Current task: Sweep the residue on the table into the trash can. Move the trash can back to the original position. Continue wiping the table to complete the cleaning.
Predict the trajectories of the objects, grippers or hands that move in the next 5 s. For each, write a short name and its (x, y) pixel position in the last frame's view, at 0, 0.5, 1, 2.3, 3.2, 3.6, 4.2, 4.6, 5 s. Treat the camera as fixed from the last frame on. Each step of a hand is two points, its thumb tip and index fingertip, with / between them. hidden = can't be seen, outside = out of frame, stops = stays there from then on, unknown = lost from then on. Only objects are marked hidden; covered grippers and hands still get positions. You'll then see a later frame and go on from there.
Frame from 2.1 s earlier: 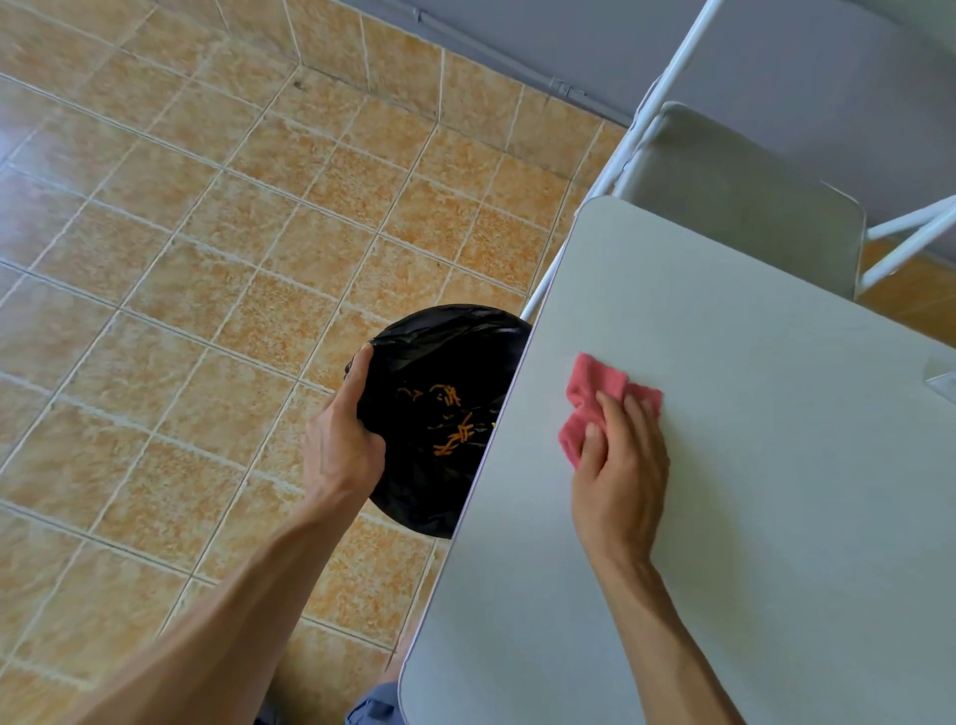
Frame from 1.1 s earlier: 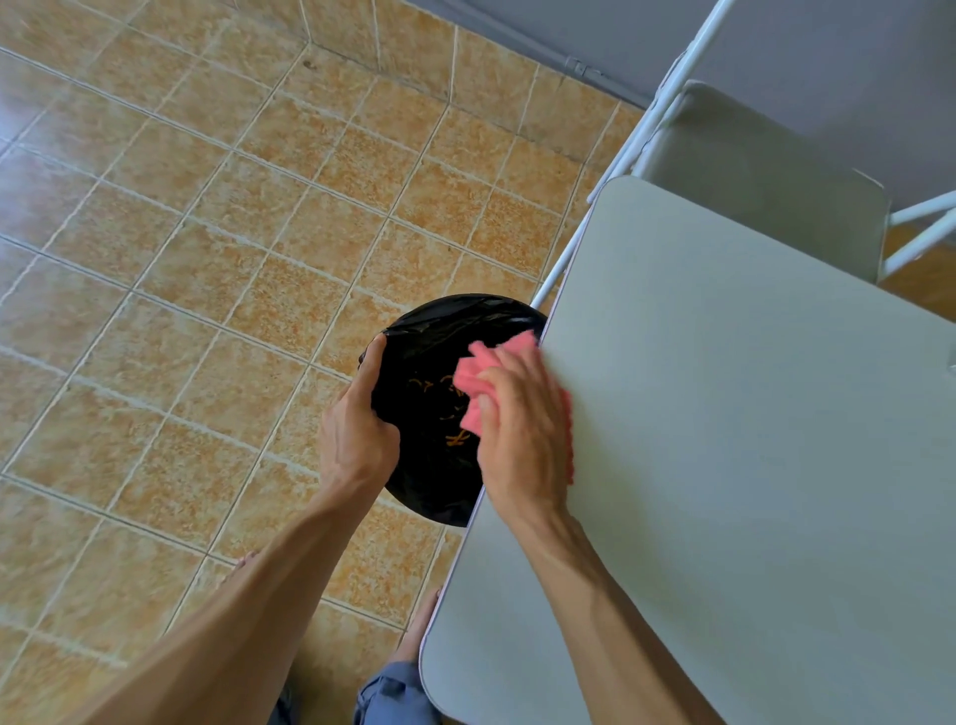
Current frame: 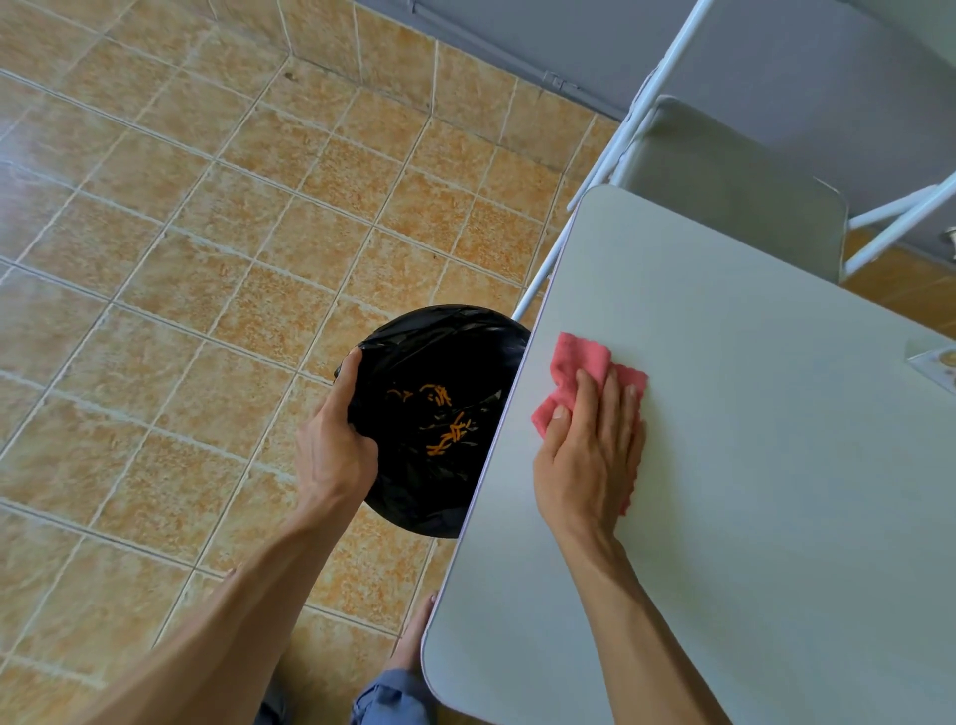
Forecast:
black trash can with liner: (448, 419) (348, 384) (236, 356) (394, 392) stops
pink cleaning cloth: (590, 404) (594, 418) (594, 418) (594, 418) (594, 418) (594, 418) (634, 348) (611, 301) (602, 293)
left hand: (347, 436)/(354, 345) (224, 421)/(221, 320) (106, 404)/(84, 298) (321, 389)/(332, 335) (344, 393)/(365, 334) (456, 394)/(472, 332) (539, 424)/(524, 374) stops
right hand: (569, 412)/(584, 381) (401, 405)/(410, 351) (351, 383)/(373, 313) (447, 447)/(472, 407) (410, 413)/(444, 383) (520, 433)/(548, 392) (624, 339)/(633, 309) (591, 294)/(601, 264) (584, 294)/(593, 261)

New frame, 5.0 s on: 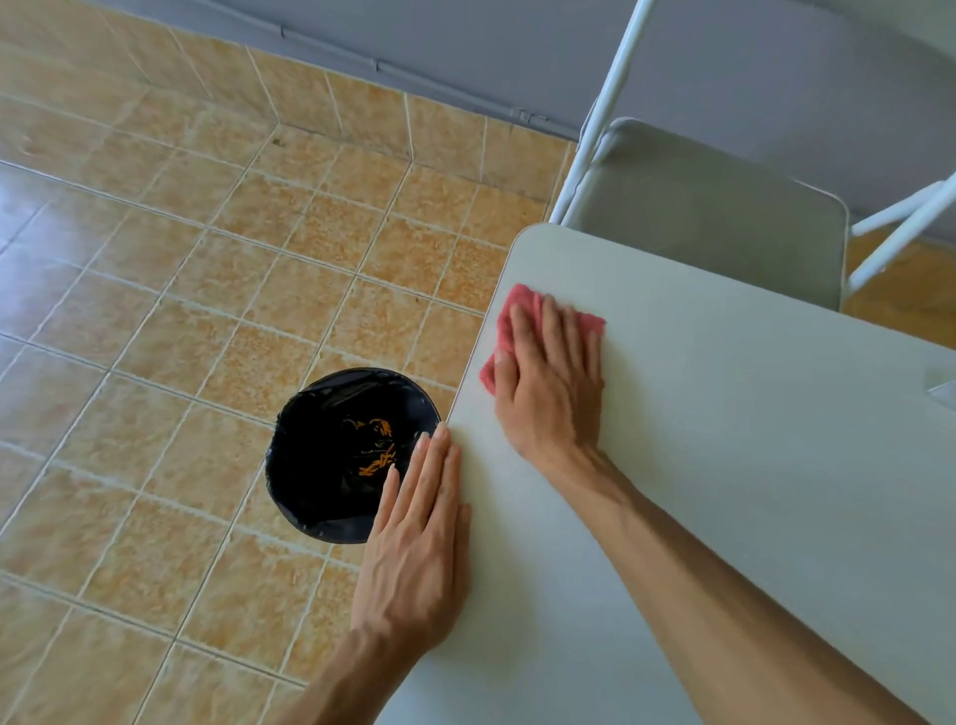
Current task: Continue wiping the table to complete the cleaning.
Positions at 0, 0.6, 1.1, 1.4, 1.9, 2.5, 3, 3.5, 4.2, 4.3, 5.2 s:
pink cleaning cloth: (541, 341) (587, 266) (517, 368) (525, 409) (546, 461) (450, 551) (581, 610) outside outside outside outside
left hand: (457, 508)/(446, 446) (460, 508)/(451, 446) (457, 506)/(448, 446) (456, 507)/(449, 444) (402, 547)/(389, 484) (375, 631)/(364, 558) (368, 625)/(377, 557) (335, 693)/(347, 609) outside outside outside
right hand: (512, 346)/(524, 308) (562, 266)/(589, 235) (496, 386)/(491, 338) (497, 429)/(501, 383) (526, 479)/(536, 427) (433, 593)/(429, 528) (549, 644)/(583, 593) outside/(420, 706) outside outside outside

